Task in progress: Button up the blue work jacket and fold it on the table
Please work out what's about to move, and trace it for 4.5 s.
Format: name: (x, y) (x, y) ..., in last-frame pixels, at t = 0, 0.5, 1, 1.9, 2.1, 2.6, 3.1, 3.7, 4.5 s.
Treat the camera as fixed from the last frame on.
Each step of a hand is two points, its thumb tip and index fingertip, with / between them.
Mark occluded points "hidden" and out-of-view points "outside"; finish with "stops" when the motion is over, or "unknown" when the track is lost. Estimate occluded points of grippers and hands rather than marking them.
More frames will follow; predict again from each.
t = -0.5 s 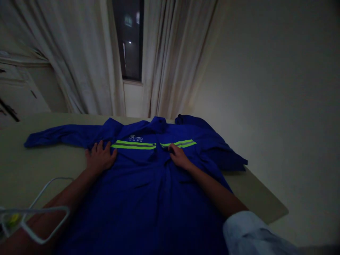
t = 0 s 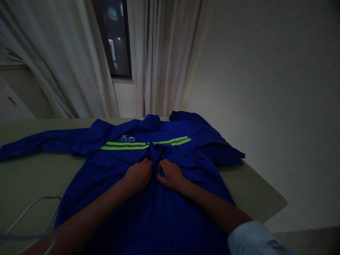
blue work jacket with green reflective stripes: (151, 174) (153, 172) (153, 173) (156, 178) (156, 177) (156, 177) stops
left hand: (149, 169)/(151, 169) (157, 167)/(158, 169) (156, 165)/(157, 168) (163, 179)/(158, 184) (163, 179)/(160, 184) (163, 170)/(162, 175) (165, 172)/(162, 178) (166, 188)/(170, 189) (167, 235)/(182, 226)
right hand: (157, 174)/(159, 170) (158, 174)/(158, 171) (158, 170)/(159, 172) (164, 205)/(167, 196) (165, 199)/(169, 197) (164, 188)/(164, 189) (168, 194)/(169, 187) (181, 208)/(191, 196) (166, 195)/(158, 180)

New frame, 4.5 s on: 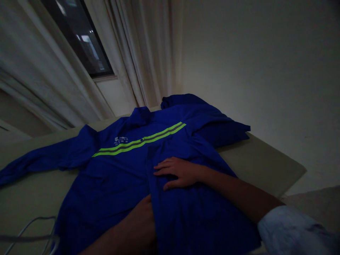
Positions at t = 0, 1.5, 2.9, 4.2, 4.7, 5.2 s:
left hand: (168, 233)/(183, 220) (130, 132)/(128, 131) (149, 178)/(157, 164) (156, 178)/(159, 175) (155, 177)/(159, 169) (155, 177)/(159, 169)
right hand: (164, 190)/(153, 177) (161, 190)/(154, 176) (154, 185)/(165, 180) (167, 175)/(168, 170) (162, 174)/(159, 176) (162, 175)/(159, 176)

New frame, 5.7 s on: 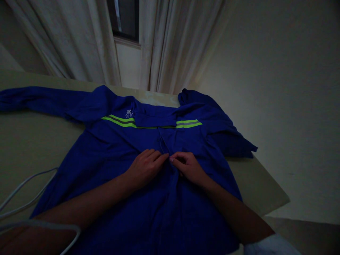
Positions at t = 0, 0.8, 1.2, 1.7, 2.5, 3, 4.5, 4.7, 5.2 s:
left hand: (162, 161)/(167, 157) (164, 162)/(165, 161) (163, 159)/(162, 161) (164, 162)/(164, 165) (163, 161)/(161, 165) (164, 163)/(165, 163) (164, 161)/(164, 163) (164, 161)/(164, 162) (163, 158)/(163, 160)
right hand: (168, 159)/(170, 165) (167, 160)/(166, 161) (167, 161)/(166, 160) (167, 160)/(167, 159) (165, 160)/(167, 160) (166, 159)/(166, 159) (166, 159)/(166, 159) (166, 156)/(166, 158) (165, 154)/(165, 156)

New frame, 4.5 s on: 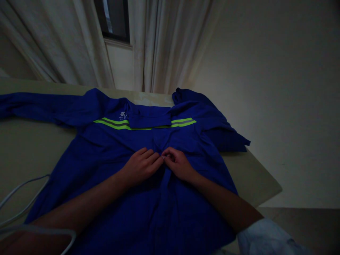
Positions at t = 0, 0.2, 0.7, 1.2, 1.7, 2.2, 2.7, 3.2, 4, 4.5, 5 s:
left hand: (159, 160)/(160, 162) (159, 160)/(159, 161) (158, 158)/(158, 160) (161, 158)/(159, 156) (158, 155)/(160, 154) (161, 166)/(159, 166) (159, 176)/(158, 179) (164, 186)/(165, 188) (165, 180)/(167, 183) (167, 194)/(169, 198) (168, 182)/(166, 179)
right hand: (162, 158)/(161, 158) (161, 156)/(161, 157) (160, 153)/(160, 155) (161, 155)/(160, 156) (156, 167)/(160, 154) (171, 171)/(167, 168) (177, 177)/(170, 164) (176, 166)/(170, 164) (176, 185)/(170, 169) (173, 175)/(172, 166) (171, 177)/(168, 168)

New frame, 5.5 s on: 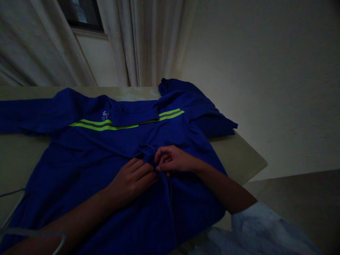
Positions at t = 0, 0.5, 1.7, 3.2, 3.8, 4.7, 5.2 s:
left hand: (155, 177)/(156, 178) (152, 174)/(154, 176) (155, 171)/(148, 177) (153, 174)/(153, 178) (152, 172)/(153, 175) (152, 175)/(150, 180) (151, 174)/(148, 180)
right hand: (156, 172)/(156, 163) (159, 173)/(154, 165) (161, 171)/(158, 171) (157, 172)/(158, 170) (159, 177)/(158, 172) stops

